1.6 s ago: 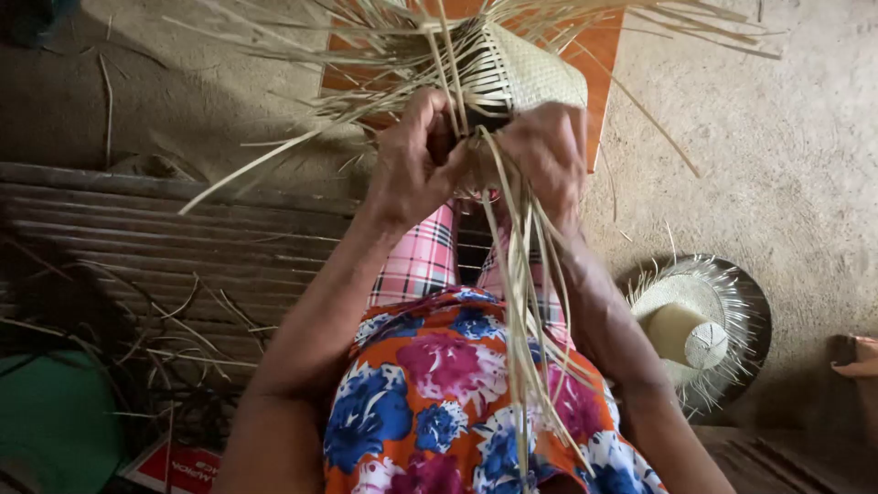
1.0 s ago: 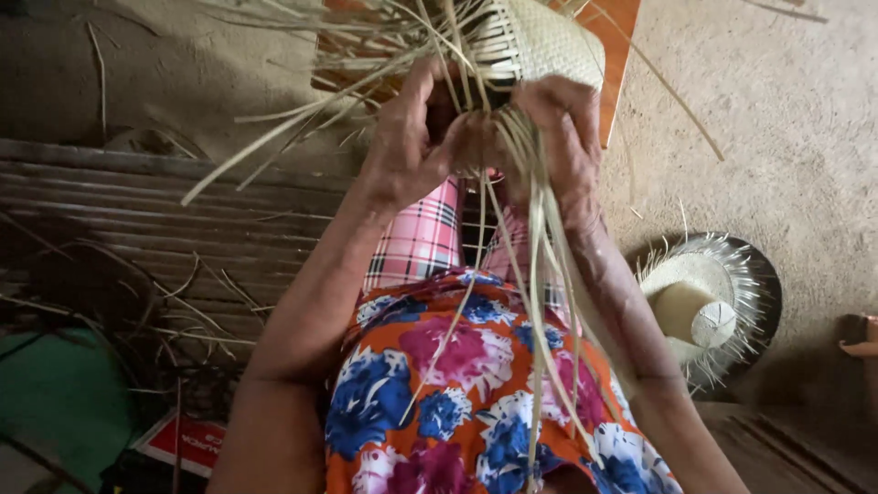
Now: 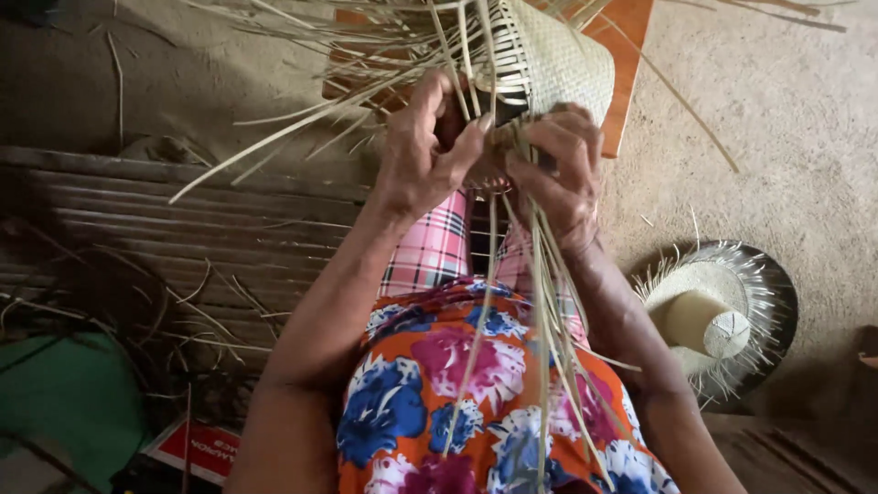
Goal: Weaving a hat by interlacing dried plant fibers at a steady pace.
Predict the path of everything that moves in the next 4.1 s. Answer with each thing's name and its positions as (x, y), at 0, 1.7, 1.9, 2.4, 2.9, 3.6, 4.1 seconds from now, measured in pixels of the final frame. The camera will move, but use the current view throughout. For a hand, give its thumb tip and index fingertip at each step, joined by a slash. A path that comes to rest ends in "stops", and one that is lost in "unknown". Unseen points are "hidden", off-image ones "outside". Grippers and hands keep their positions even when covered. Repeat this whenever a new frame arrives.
partly woven straw hat with loose fibers: (535, 77) (528, 76) (530, 73) (536, 78) (539, 84) (522, 81) (515, 85)
left hand: (482, 117)/(469, 105) (508, 115)/(457, 63) (507, 115)/(462, 66) (523, 113)/(479, 85) (515, 111)/(459, 79) (511, 122)/(454, 107) (514, 125)/(466, 87)
right hand: (492, 157)/(512, 156) (515, 104)/(530, 104) (522, 105)/(531, 102) (525, 112)/(538, 113) (576, 154)/(574, 169) (516, 115)/(509, 106) (532, 68)/(533, 54)

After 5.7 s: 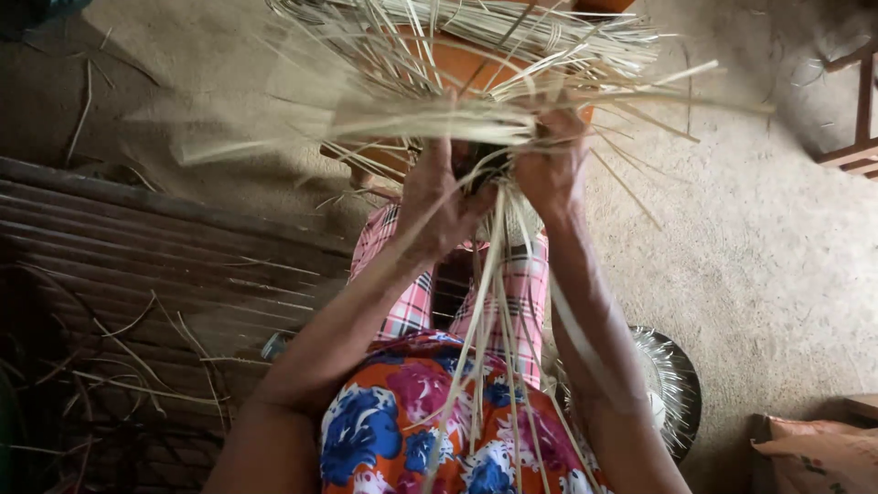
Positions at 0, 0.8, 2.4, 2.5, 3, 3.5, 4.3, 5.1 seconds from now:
partly woven straw hat with loose fibers: (497, 167) (503, 174) (508, 166) (507, 168) (493, 180) (519, 183) (507, 179) (516, 190)
left hand: (499, 180)/(448, 110) (504, 161)/(449, 87) (516, 113)/(490, 116) (516, 114)/(488, 114) (494, 112)/(470, 85) (500, 143)/(438, 110) (499, 119)/(461, 58) (498, 181)/(469, 138)
right hand: (529, 124)/(509, 114) (525, 113)/(541, 109) (528, 136)/(557, 93) (533, 135)/(557, 89) (608, 177)/(649, 154) (544, 182)/(545, 151) (584, 132)/(586, 147) (548, 182)/(546, 192)

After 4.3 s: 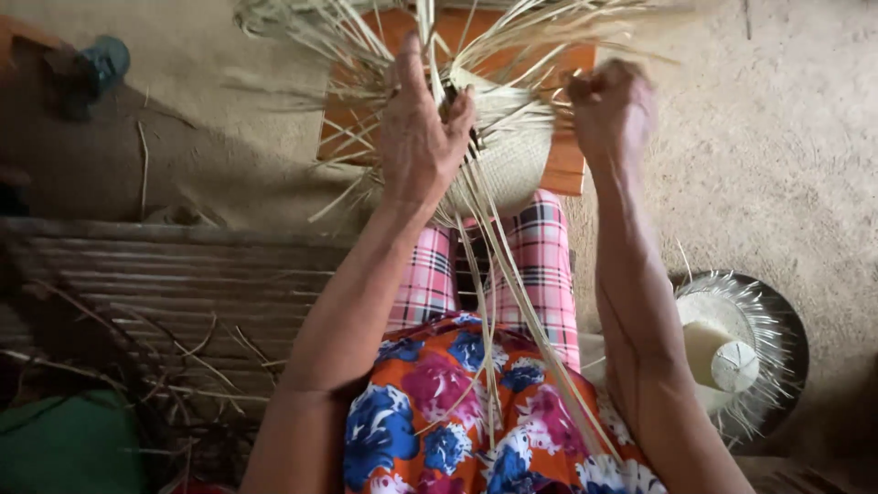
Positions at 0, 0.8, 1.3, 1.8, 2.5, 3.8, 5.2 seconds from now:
partly woven straw hat with loose fibers: (494, 148) (497, 159) (500, 158) (499, 158) (498, 153) (479, 159) (466, 159)
left hand: (466, 88)/(407, 35) (475, 154)/(438, 115) (461, 156)/(433, 125) (446, 182)/(431, 170) (450, 182)/(433, 140) (455, 180)/(461, 105) (443, 182)/(435, 136)
right hand: (575, 76)/(581, 92) (530, 144)/(529, 155) (415, 231)/(411, 241) (516, 179)/(505, 156) (455, 155)/(468, 139) (462, 171)/(466, 97) (459, 199)/(465, 155)

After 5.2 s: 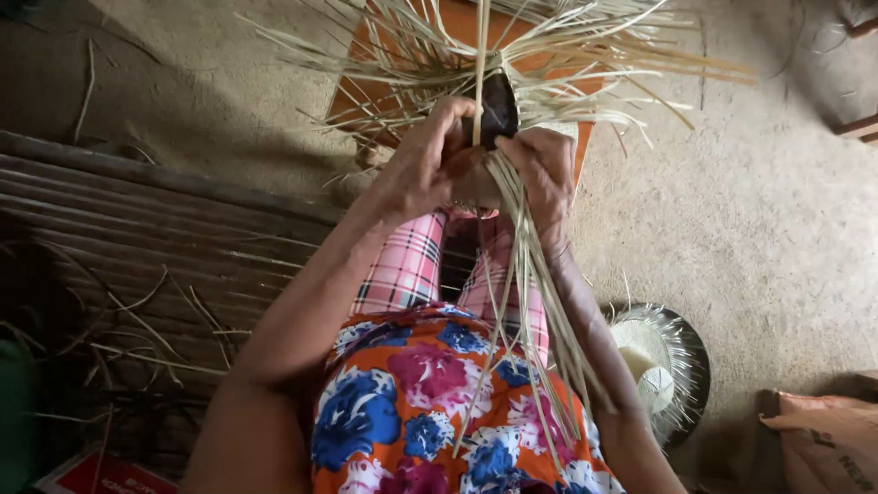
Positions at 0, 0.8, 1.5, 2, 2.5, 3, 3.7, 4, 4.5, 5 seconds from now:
left hand: (475, 162)/(480, 114) (487, 178)/(489, 110) (489, 146)/(485, 109) (494, 145)/(480, 97) (500, 146)/(472, 93) (481, 158)/(480, 115) (490, 152)/(482, 107) (503, 143)/(469, 92) (502, 141)/(487, 115) (507, 140)/(470, 98)
right hand: (491, 181)/(504, 139) (487, 146)/(494, 139) (502, 157)/(509, 150) (503, 160)/(502, 136) (509, 161)/(510, 149) (499, 133)/(511, 131) (503, 124)/(519, 122) (516, 171)/(521, 156) (513, 146)/(516, 144) (519, 152)/(515, 152)

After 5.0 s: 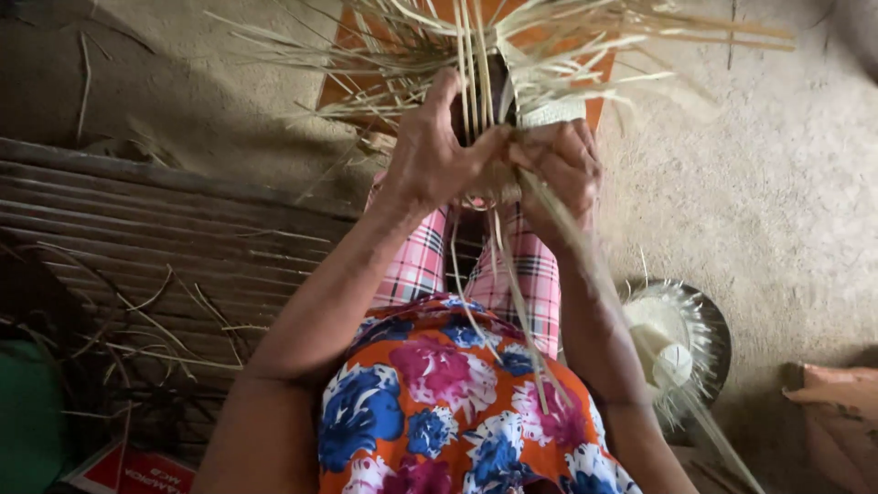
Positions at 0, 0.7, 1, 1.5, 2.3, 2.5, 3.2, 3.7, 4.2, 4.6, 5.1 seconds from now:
partly woven straw hat with loose fibers: (513, 126) (523, 127) (522, 130) (520, 133) (540, 133) (529, 132) (528, 136) (509, 141) (531, 133) (533, 129) (541, 128)
left hand: (505, 131)/(464, 86) (511, 127)/(469, 94) (515, 125)/(444, 65) (528, 129)/(458, 69) (477, 143)/(455, 123) (476, 144)/(455, 140) (463, 142)/(471, 119) (466, 155)/(500, 109) (487, 145)/(494, 117) (468, 143)/(488, 92) (476, 146)/(499, 92)
right hand: (519, 142)/(515, 142) (530, 163)/(527, 169) (545, 108)/(537, 103) (544, 130)/(548, 141) (432, 258)/(415, 247) (515, 193)/(507, 165) (526, 103)/(527, 81) (486, 144)/(520, 117) (476, 115)/(489, 112) (493, 182)/(486, 165) (502, 130)/(501, 123)

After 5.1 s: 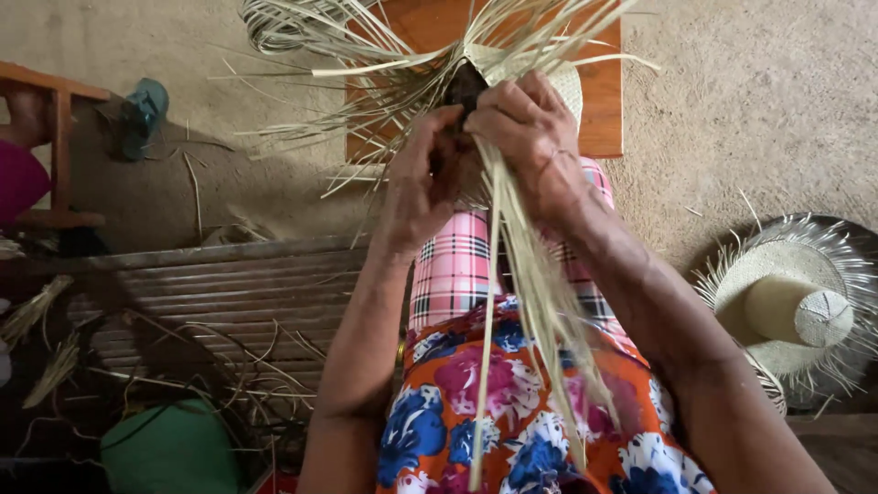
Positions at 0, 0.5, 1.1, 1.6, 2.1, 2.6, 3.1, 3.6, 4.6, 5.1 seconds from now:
left hand: (461, 155)/(461, 101) (469, 174)/(458, 106) (474, 160)/(463, 103) (475, 143)/(455, 97) (479, 126)/(447, 90) (485, 126)/(441, 85) (483, 127)/(446, 84) (484, 118)/(438, 88) (484, 114)/(417, 68) (461, 139)/(442, 136)
right hand: (465, 139)/(469, 129) (456, 130)/(479, 125) (469, 132)/(474, 117) (484, 120)/(488, 111) (489, 127)/(495, 116) (530, 108)/(537, 86) (479, 78)/(494, 77) (590, 90)/(571, 93) (519, 143)/(526, 166) (458, 193)/(441, 201)

